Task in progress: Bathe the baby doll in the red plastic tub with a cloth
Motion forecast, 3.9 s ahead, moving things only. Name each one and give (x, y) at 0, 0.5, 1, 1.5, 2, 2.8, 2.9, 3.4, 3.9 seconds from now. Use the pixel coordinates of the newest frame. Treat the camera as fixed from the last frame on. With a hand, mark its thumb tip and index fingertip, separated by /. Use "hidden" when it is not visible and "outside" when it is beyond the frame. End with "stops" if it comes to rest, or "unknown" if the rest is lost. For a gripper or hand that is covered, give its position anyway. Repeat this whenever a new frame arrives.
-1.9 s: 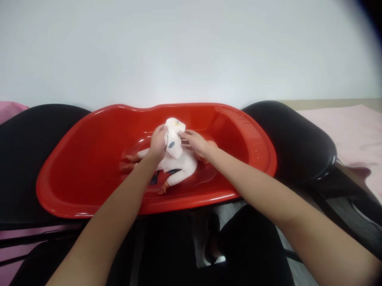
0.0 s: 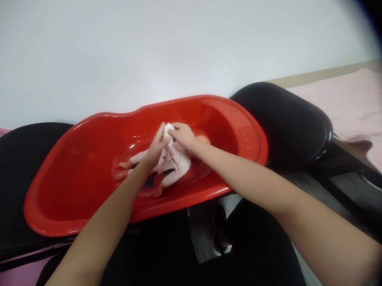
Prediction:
white patterned washcloth: (169, 137) (176, 132) (174, 127) (169, 141) (167, 138) (165, 137) (163, 142) (164, 144) (168, 135)
left hand: (172, 136)/(168, 123) (175, 146)/(178, 136) (177, 148)/(179, 137) (166, 133)/(170, 131) (160, 130)/(164, 129) (160, 135)/(161, 131) (157, 134)/(159, 137) (157, 132)/(152, 122) (164, 135)/(163, 132)
right hand: (168, 132)/(171, 133) (175, 112)/(177, 114) (177, 106)/(176, 110) (169, 119)/(168, 124) (170, 128)/(171, 128) (170, 133)/(170, 134) (172, 133)/(171, 138) (166, 137)/(163, 138) (171, 127)/(168, 127)

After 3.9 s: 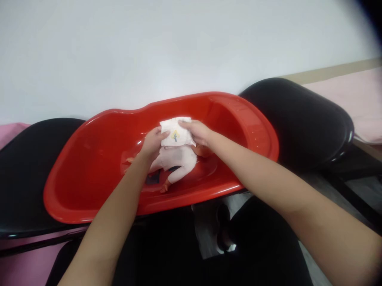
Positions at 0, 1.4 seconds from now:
left hand: (171, 132)/(170, 128) (164, 123)/(164, 128)

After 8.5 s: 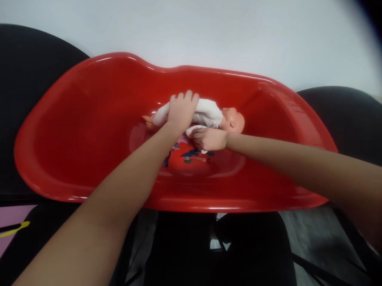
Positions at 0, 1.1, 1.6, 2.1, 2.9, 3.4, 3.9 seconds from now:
white patterned washcloth: hidden (190, 137) (198, 129) (188, 134) (209, 137) (225, 139) (230, 143)
baby doll in white outfit: (197, 114) (197, 115) (197, 114) (196, 114) (196, 115) (195, 117) (193, 122)
left hand: (193, 106)/(196, 99) (189, 107)/(193, 102) (189, 110)/(193, 104) (188, 109)/(190, 105) (188, 111)/(188, 107) (188, 115)/(187, 110) (187, 122)/(184, 116)

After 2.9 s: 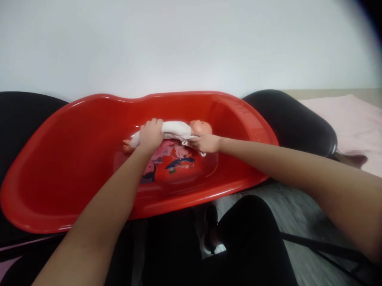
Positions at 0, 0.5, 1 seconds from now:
white patterned washcloth: (186, 146) (199, 145) (204, 147)
left hand: (162, 129)/(162, 125) (163, 132)/(162, 128) (164, 138)/(161, 134)

